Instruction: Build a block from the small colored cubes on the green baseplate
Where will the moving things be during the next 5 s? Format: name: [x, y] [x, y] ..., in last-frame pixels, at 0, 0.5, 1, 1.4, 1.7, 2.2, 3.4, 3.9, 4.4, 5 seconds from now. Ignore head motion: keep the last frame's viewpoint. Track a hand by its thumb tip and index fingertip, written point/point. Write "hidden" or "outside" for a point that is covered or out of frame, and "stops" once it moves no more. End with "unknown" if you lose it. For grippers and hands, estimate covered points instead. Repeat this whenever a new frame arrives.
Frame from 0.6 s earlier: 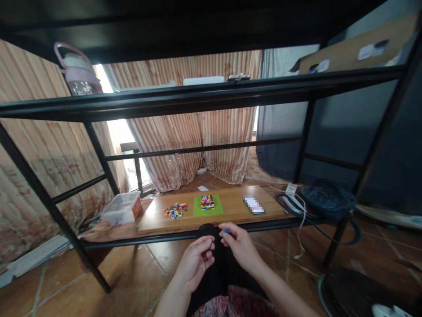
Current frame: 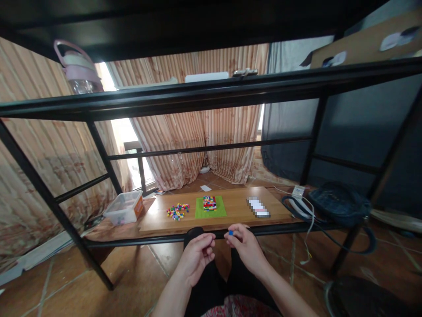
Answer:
blue cube: [231, 232] [225, 227] [224, 217] [225, 195] [221, 197] [220, 195] [218, 198] stops
left hand: [214, 236]/[214, 236] [210, 220]/[211, 221] [203, 191]/[202, 194] [201, 188]/[200, 191] [203, 188]/[201, 191] [201, 193]/[200, 196] [207, 195]/[208, 199] stops
right hand: [226, 233]/[228, 232] [225, 230]/[221, 227] [225, 218]/[223, 217] [225, 196]/[223, 196] [222, 198]/[219, 197] [221, 196]/[219, 194] [218, 198]/[217, 198] stops

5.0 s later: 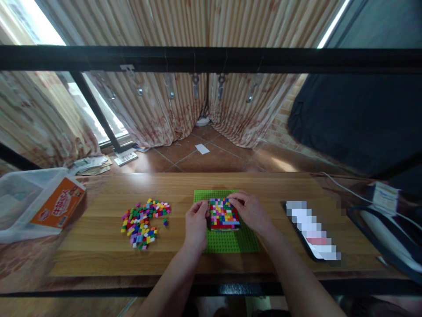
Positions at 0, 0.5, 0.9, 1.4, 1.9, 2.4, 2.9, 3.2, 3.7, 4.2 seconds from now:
left hand: [210, 201]/[209, 205] [212, 197]/[212, 194] [233, 206]/[231, 200] [230, 205]/[228, 196] [208, 200]/[207, 195] [210, 204]/[211, 199] [212, 208]/[213, 200] stops
right hand: [231, 200]/[225, 202] [237, 199]/[231, 193] [230, 211]/[224, 209] [233, 208]/[227, 208] [235, 203]/[232, 205] [231, 206]/[226, 206] [227, 204]/[225, 205] [232, 203]/[229, 203] [228, 198]/[228, 199] [227, 198]/[226, 201]

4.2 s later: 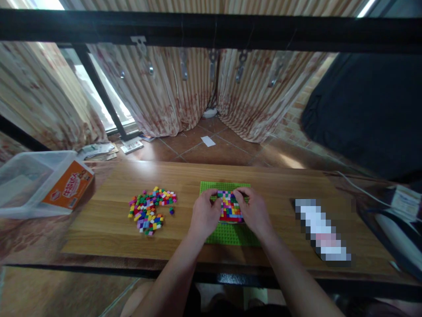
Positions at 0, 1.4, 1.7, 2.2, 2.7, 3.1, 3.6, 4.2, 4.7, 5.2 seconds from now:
green cube: [172, 210] hidden hidden hidden [230, 201] [230, 202] [243, 196] [243, 196] hidden hidden
left hand: [219, 200]/[219, 192] [174, 202]/[177, 205] [177, 208]/[174, 212] [178, 203]/[181, 209] [236, 205]/[231, 199] [236, 204]/[233, 198] [235, 202]/[232, 198] [216, 198]/[221, 197] [214, 200]/[221, 200] [214, 200]/[221, 200]
right hand: [235, 191]/[233, 194] [248, 187]/[240, 190] [246, 187]/[238, 188] [250, 187]/[243, 188] [238, 200]/[230, 199] [236, 202]/[230, 198] [245, 197]/[241, 195] [245, 195]/[243, 195] [239, 197]/[235, 197] [242, 195]/[239, 194]

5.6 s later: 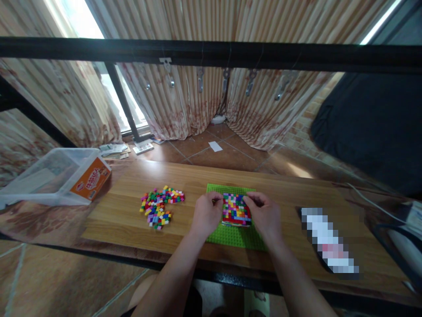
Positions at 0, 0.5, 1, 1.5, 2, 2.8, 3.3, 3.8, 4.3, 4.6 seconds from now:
left hand: [220, 202]/[227, 202] [220, 202]/[227, 203] [221, 201]/[227, 201] [240, 199]/[235, 197] [242, 200]/[239, 197] [224, 200]/[225, 193] [223, 198]/[225, 193] [223, 194]/[228, 195] [223, 193]/[228, 195] [227, 194]/[228, 195]
right hand: [245, 196]/[245, 195] [242, 197]/[241, 196] [249, 193]/[244, 193] [240, 205]/[236, 200] [245, 201]/[240, 202] [247, 198]/[243, 197] [251, 193]/[246, 195] [243, 193]/[238, 196] [246, 192]/[237, 196] [238, 193]/[235, 196]

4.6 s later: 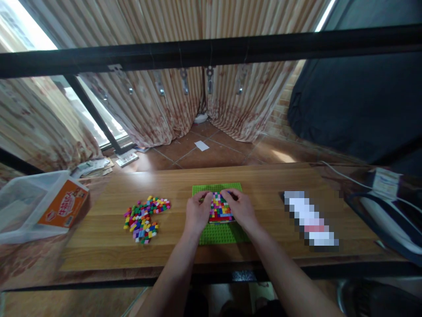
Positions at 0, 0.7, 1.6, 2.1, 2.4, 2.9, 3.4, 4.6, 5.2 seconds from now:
left hand: [212, 194]/[214, 194] [217, 193]/[215, 196] [217, 193]/[217, 197] [211, 191]/[217, 196] [212, 192]/[219, 196] [212, 193]/[216, 191] [216, 194]/[216, 191] [204, 188]/[210, 190] [157, 208]/[164, 205]
right hand: [222, 191]/[221, 194] [229, 189]/[221, 193] [221, 192]/[219, 193] [229, 190]/[223, 192] [228, 191]/[223, 193] [229, 190]/[223, 189] [226, 191]/[220, 190] [242, 184]/[233, 185] [242, 187]/[238, 188]

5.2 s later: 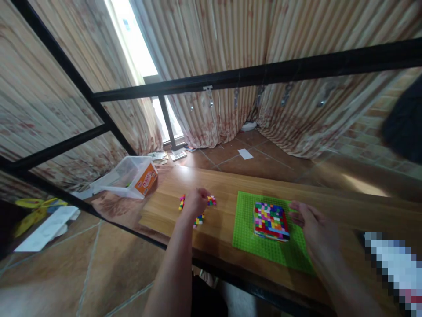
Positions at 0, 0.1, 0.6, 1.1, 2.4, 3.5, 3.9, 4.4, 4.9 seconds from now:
pink-red cube: hidden hidden hidden [231, 195] [290, 202] [283, 204] hidden hidden hidden
left hand: [205, 200]/[211, 199] [207, 202]/[214, 202] [210, 205]/[216, 206] [230, 197]/[232, 199] [262, 198]/[262, 197] [259, 206]/[259, 200] [260, 211]/[259, 200] stops
right hand: [300, 205]/[293, 205] [299, 205]/[292, 205] [294, 204]/[287, 206] [297, 201]/[290, 202] [293, 203]/[286, 203] [285, 204]/[278, 205] [285, 204]/[277, 206] [289, 203]/[277, 204] [283, 202]/[275, 206]

